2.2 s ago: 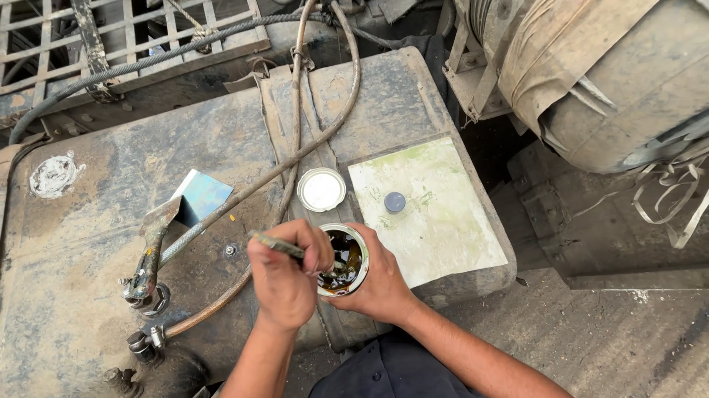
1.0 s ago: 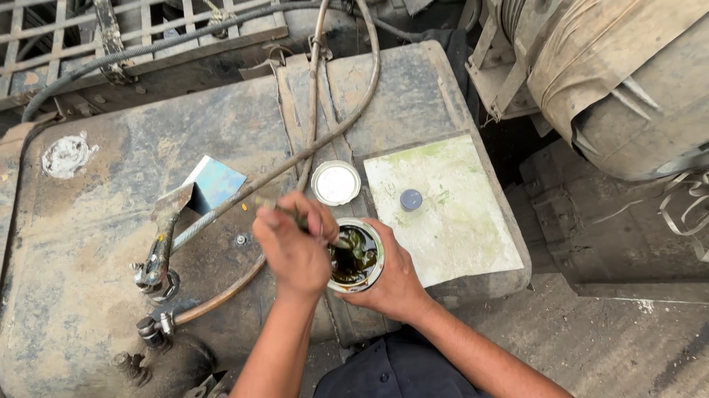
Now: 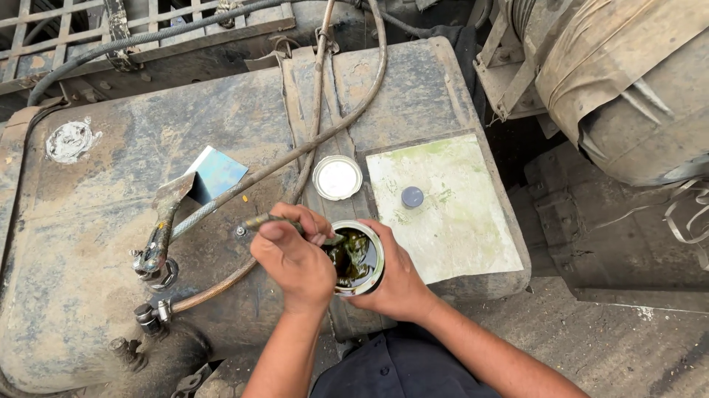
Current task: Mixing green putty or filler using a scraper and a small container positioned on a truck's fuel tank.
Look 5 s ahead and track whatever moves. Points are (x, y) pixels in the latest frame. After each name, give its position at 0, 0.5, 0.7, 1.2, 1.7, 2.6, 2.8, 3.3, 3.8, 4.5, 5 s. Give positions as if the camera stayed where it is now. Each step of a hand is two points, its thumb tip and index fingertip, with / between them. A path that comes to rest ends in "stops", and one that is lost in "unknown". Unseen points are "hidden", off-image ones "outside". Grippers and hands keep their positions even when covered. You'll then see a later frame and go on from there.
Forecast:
green-stained metal scraper: (297, 230) (293, 253) (259, 277) (318, 264) (276, 287) (275, 275) (279, 258) (292, 230) (270, 251) (316, 273) (311, 217)
left hand: (278, 234)/(314, 237) (258, 259)/(309, 259) (188, 300)/(274, 276) (302, 279)/(334, 268) (223, 319)/(295, 291) (234, 300)/(293, 277) (251, 278)/(296, 259) (255, 223)/(301, 229) (211, 265)/(275, 251) (304, 297)/(332, 269) (299, 196)/(327, 219)
right hand: (342, 296)/(361, 216) (332, 291)/(365, 222) (340, 294)/(366, 214) (337, 292)/(357, 221) (330, 296)/(360, 223) (328, 302)/(361, 218) (339, 293)/(359, 217) (336, 300)/(359, 222) (335, 300)/(359, 222) (336, 290)/(370, 225) (338, 292)/(365, 223)

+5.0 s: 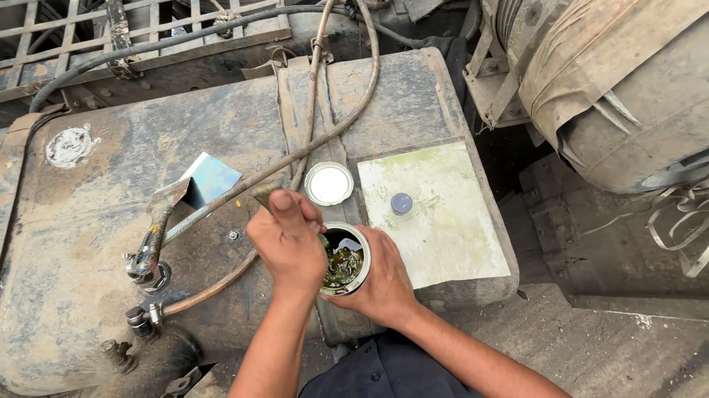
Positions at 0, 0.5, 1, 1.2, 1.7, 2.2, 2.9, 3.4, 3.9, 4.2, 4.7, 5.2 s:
green-stained metal scraper: (295, 219) (286, 211) (242, 240) (243, 271) (307, 251) (281, 282) (277, 287) (293, 260) (269, 262) (285, 236) (258, 273) (277, 253)
left hand: (280, 198)/(313, 222) (220, 160)/(270, 190) (159, 247)/(249, 245) (160, 293)/(263, 281) (298, 258)/(330, 267) (243, 311)/(302, 282) (226, 316)/(294, 289) (269, 270)/(309, 271) (239, 277)/(295, 267) (267, 244)/(310, 251) (202, 271)/(276, 277) (230, 258)/(294, 259)
right hand: (326, 296)/(353, 227) (326, 300)/(352, 231) (354, 295)/(354, 216) (352, 297)/(350, 222) (349, 301)/(354, 230) (349, 303)/(356, 232) (350, 307)/(356, 235) (346, 303)/(355, 232) (340, 302)/(352, 230) (341, 304)/(352, 233) (344, 303)/(354, 228) (351, 299)/(359, 228)

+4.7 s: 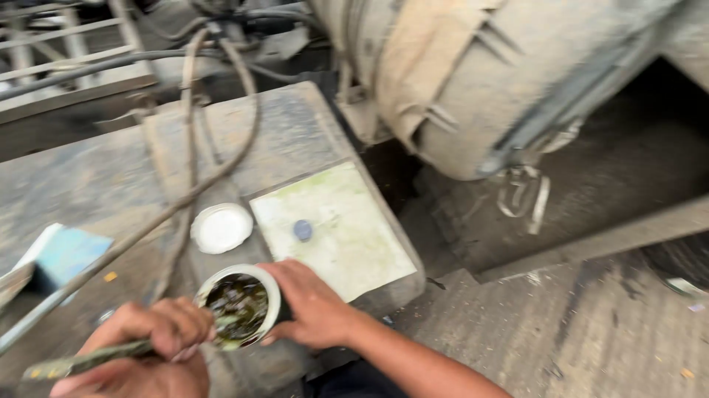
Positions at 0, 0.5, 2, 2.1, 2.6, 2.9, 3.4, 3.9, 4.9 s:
small round tin of green putty: (239, 306) (250, 300) (247, 302) (254, 302) (259, 301) (257, 304) (247, 303) (251, 301) (254, 300)
green-stained metal scraper: (144, 347) (158, 316) (137, 325) (158, 339) (185, 311) (200, 255) (147, 275) (96, 366) (145, 336)
left hand: (55, 372)/(172, 345) (86, 341)/(186, 317) (61, 365)/(171, 325) (93, 390)/(187, 337) (162, 339)/(214, 311) (150, 237)/(216, 258) (57, 265)/(165, 287) outside/(135, 366) (68, 392)/(176, 343)

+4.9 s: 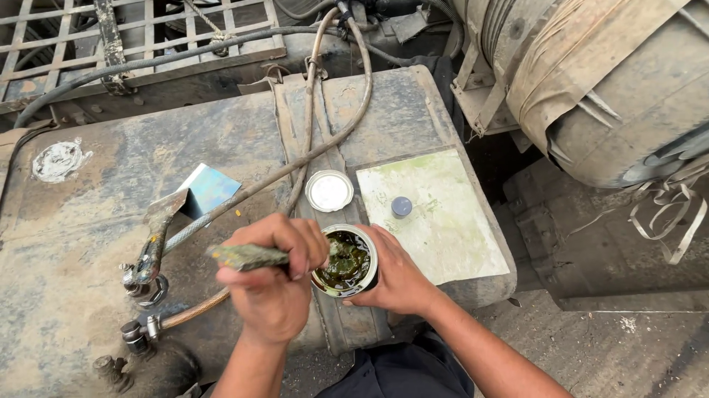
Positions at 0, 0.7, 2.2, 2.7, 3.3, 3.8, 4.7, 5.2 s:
green-stained metal scraper: (282, 258) (284, 268) (284, 261) (281, 257) (300, 260) (297, 250) (290, 233) (249, 282)
left hand: (238, 280)/(297, 273) (239, 288)/(298, 278) (236, 283)/(297, 269) (216, 274)/(293, 264) (267, 269)/(313, 270) (269, 263)/(310, 258) (241, 216)/(290, 257) (161, 321)/(261, 304)

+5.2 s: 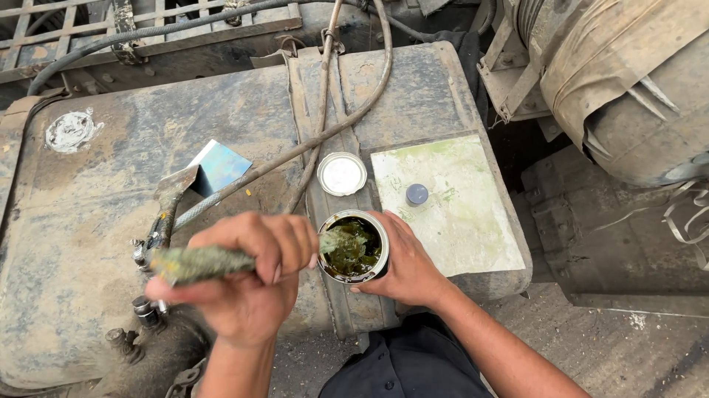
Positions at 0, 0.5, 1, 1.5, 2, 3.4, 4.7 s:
small round tin of green putty: (352, 248) (354, 253) (360, 253) (366, 257) (363, 258) (370, 259) (354, 253)
green-stained metal scraper: (253, 259) (260, 309) (307, 314) (333, 272) (350, 283) (379, 243) (274, 256)
left hand: (159, 294)/(265, 281) (170, 377)/(279, 312) (268, 371)/(326, 310) (317, 289)/(347, 274) (344, 302)/(360, 284) (405, 253)/(382, 257) (172, 268)/(251, 253)
right hand: (352, 291)/(365, 212) (356, 295)/(369, 218) (358, 296)/(376, 211) (362, 298)/(371, 222) (358, 298)/(368, 225) (373, 297)/(358, 221) (357, 296)/(362, 216)

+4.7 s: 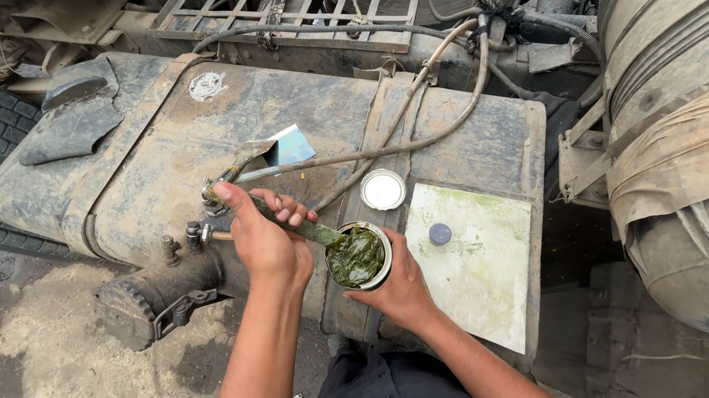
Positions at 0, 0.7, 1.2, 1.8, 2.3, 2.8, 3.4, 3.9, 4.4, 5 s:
small round tin of green putty: (359, 256) (360, 258) (364, 258) (397, 248) (367, 271) (368, 271) (368, 271) (374, 269) (362, 267) (364, 268)
green-stained metal scraper: (286, 221) (266, 233) (291, 256) (345, 253) (302, 272) (315, 251) (318, 245) (357, 242) (326, 264) (323, 262)
left hand: (211, 193)/(271, 211) (186, 235)/(268, 236) (241, 262)/(301, 264) (348, 251)/(364, 266) (280, 290)/(327, 285) (310, 265)/(344, 275) (314, 253)/(345, 268) (350, 248)/(366, 262) (317, 283)/(341, 276) (329, 269)/(348, 276)
right hand: (345, 295)/(380, 229) (343, 297)/(381, 229) (346, 296)/(383, 232) (378, 280)/(404, 229) (348, 305)/(387, 243) (348, 303)/(385, 243) (347, 305)/(386, 241) (349, 301)/(385, 240) (345, 304)/(381, 236) (353, 307)/(379, 241)

